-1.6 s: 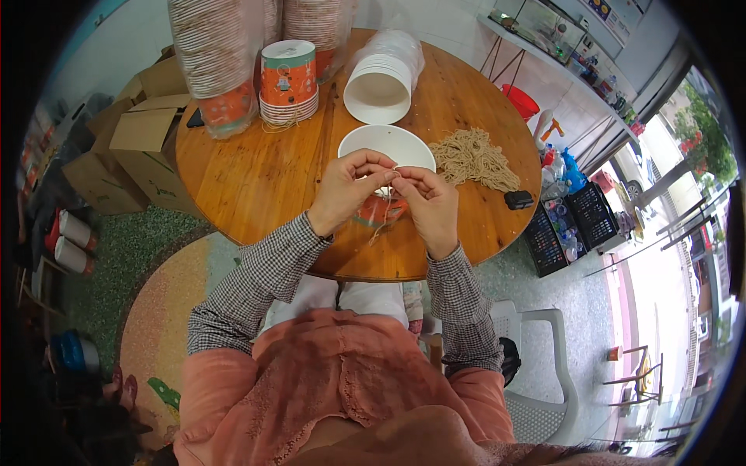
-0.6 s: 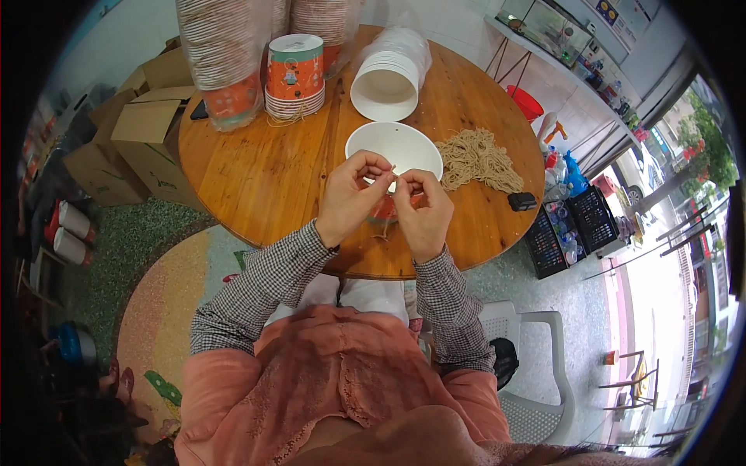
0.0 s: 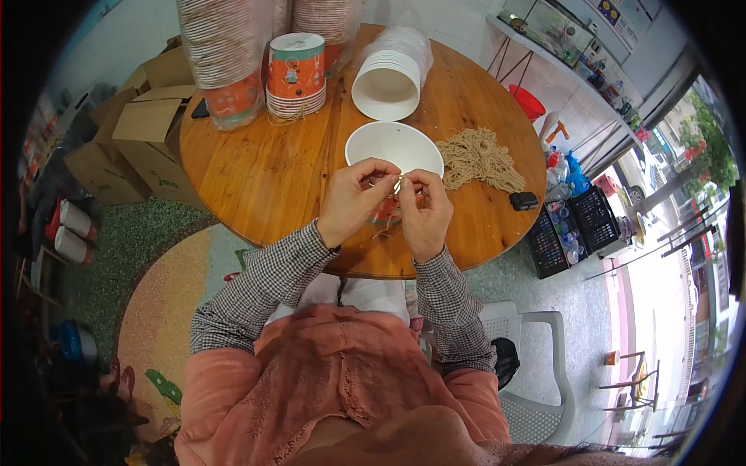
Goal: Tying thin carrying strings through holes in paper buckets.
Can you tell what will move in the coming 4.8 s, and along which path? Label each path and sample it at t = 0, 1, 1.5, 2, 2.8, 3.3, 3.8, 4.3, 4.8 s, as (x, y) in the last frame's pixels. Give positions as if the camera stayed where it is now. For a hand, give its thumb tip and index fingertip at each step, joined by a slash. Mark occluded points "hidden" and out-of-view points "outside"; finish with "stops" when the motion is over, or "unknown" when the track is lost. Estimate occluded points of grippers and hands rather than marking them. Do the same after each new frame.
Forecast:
orange and teal paper bucket: (394, 160) (394, 160) (394, 160) (394, 160) (394, 160) (394, 160) (394, 160) (399, 171) (401, 192)
thin tan carrying string: (390, 212) (391, 212) (393, 214) (402, 226) (397, 220) (400, 219) (403, 215) (406, 247) (446, 227)
left hand: (395, 179)/(399, 174) (397, 174)/(399, 171) (400, 173)/(401, 179) (407, 177)/(408, 181) (401, 181)/(410, 163) (397, 177)/(406, 160) (390, 176)/(393, 161) (408, 203)/(415, 194) (397, 215)/(398, 212)
right hand: (405, 183)/(407, 177) (402, 184)/(401, 182) (409, 193)/(409, 189) (409, 197)/(408, 192) (411, 188)/(408, 182) (414, 192)/(413, 188) (424, 203)/(422, 202) (425, 198)/(419, 199) (487, 232)/(493, 216)

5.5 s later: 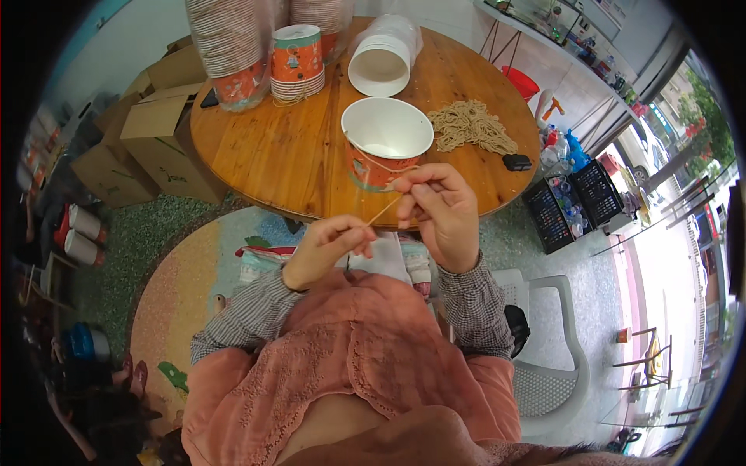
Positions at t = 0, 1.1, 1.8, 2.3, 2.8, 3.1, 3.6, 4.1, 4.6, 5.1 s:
orange and teal paper bucket: (386, 141) (386, 141) (386, 141) (375, 162) (352, 158) stops
thin tan carrying string: (390, 202) (360, 197) (372, 186) (416, 123) (346, 167) (331, 157) (329, 154) (337, 152) (338, 146) (347, 138)
left hand: (360, 230)/(374, 232) (342, 236)/(343, 247) (389, 239)/(390, 231) (361, 183)/(358, 177) (369, 199)/(370, 180) (375, 190)/(379, 179) (371, 189)/(378, 178) (368, 191)/(368, 185) (364, 186)/(361, 184) (362, 173)/(359, 172)
right hand: (421, 184)/(413, 174) (359, 244)/(360, 241) (386, 178)/(386, 178) (479, 88)/(474, 85) (414, 165)/(414, 163) (394, 193)/(395, 188) (387, 196)/(388, 193) (393, 197)/(395, 190) (400, 185)/(396, 170) (377, 174)/(377, 167)

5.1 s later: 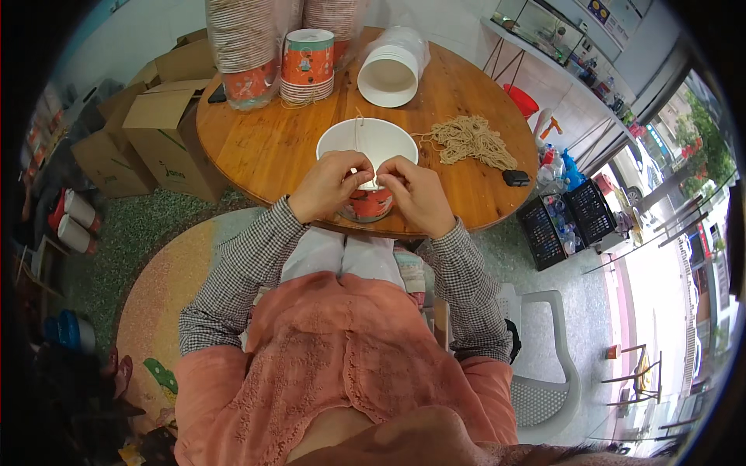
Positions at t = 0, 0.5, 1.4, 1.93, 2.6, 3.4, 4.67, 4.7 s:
orange and teal paper bucket: (367, 160) (382, 175) stops
thin tan carrying string: (358, 142) (364, 140) (375, 152) (365, 143) (373, 153) (384, 159) (397, 158) (396, 158)
left hand: (371, 177)/(367, 175) (368, 170)/(370, 159) (378, 178)/(379, 178) (377, 177)/(377, 179) (371, 182)/(372, 175) (368, 175)/(365, 174) (375, 173)/(376, 173) (375, 173)/(376, 173)
right hand: (385, 178)/(386, 172) (377, 174)/(377, 175) (393, 165)/(394, 156) (393, 193)/(397, 182) (396, 179)/(395, 178) (408, 177)/(407, 176) (386, 182)/(389, 174) (385, 183)/(389, 176)

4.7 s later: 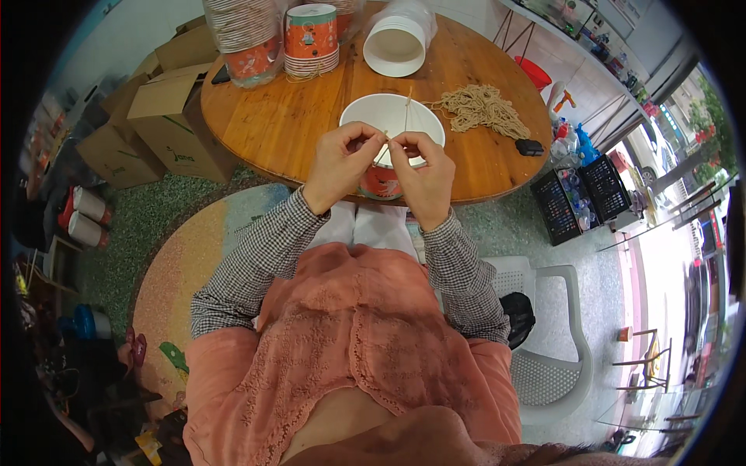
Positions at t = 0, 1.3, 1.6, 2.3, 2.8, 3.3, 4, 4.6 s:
left hand: (382, 139)/(383, 139) (388, 153)/(389, 149) (387, 144)/(389, 143) (383, 138)/(389, 140) (376, 141)/(379, 140) (388, 154)/(388, 144) (382, 144)/(387, 151) (387, 152)/(391, 155)

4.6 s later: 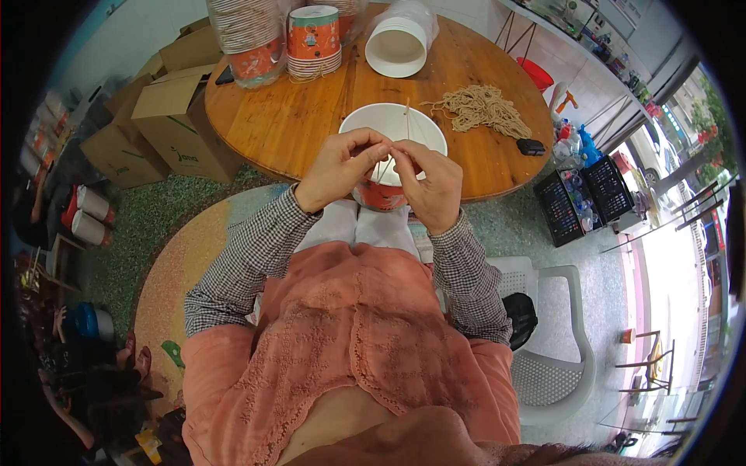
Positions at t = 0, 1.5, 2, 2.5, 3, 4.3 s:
orange and teal paper bucket: (392, 142) (392, 142) (385, 140) (380, 90) (352, 5) (314, 29)
thin tan carrying string: (407, 129) (402, 147) (433, 149) (394, 106) (331, 38) (313, 66)
left hand: (388, 150)/(392, 152) (397, 164)/(392, 167) (376, 177)/(376, 174) (360, 110)/(357, 105) (342, 80)/(341, 73) (368, 112)/(368, 112)
right hand: (397, 155)/(399, 146) (405, 144)/(408, 125) (465, 122)/(468, 115) (417, 155)/(426, 139) (387, 21)/(391, 18) (362, 11)/(361, 3)

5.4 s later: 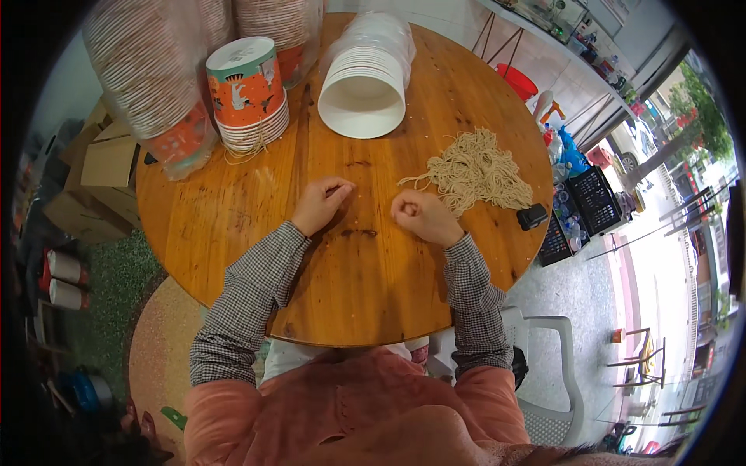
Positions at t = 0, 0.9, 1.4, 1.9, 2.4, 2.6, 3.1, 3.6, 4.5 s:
orange and teal paper bucket: (362, 106) (362, 106) (362, 106) (362, 106) (362, 106) (366, 105) (366, 105) (356, 138) (353, 140)
thin tan carrying string: (413, 181) (398, 183) (404, 182) (407, 181) (404, 164) (407, 159) (404, 157) (420, 149) (423, 146)
left hand: (349, 188)/(352, 187) (339, 173)/(349, 192) (339, 173)/(335, 201) (344, 180)/(343, 184) (319, 122)/(309, 101) (328, 117)/(323, 103) (334, 121)/(327, 115) (318, 140)/(314, 150) (327, 150)/(321, 140)
right hand: (401, 212)/(404, 212) (357, 197)/(358, 199) (352, 191)/(352, 191) (357, 184)/(361, 179) (424, 125)/(421, 125) (422, 117)/(418, 117) (419, 118)/(413, 120) (426, 143)/(420, 146) (429, 141)/(423, 144)

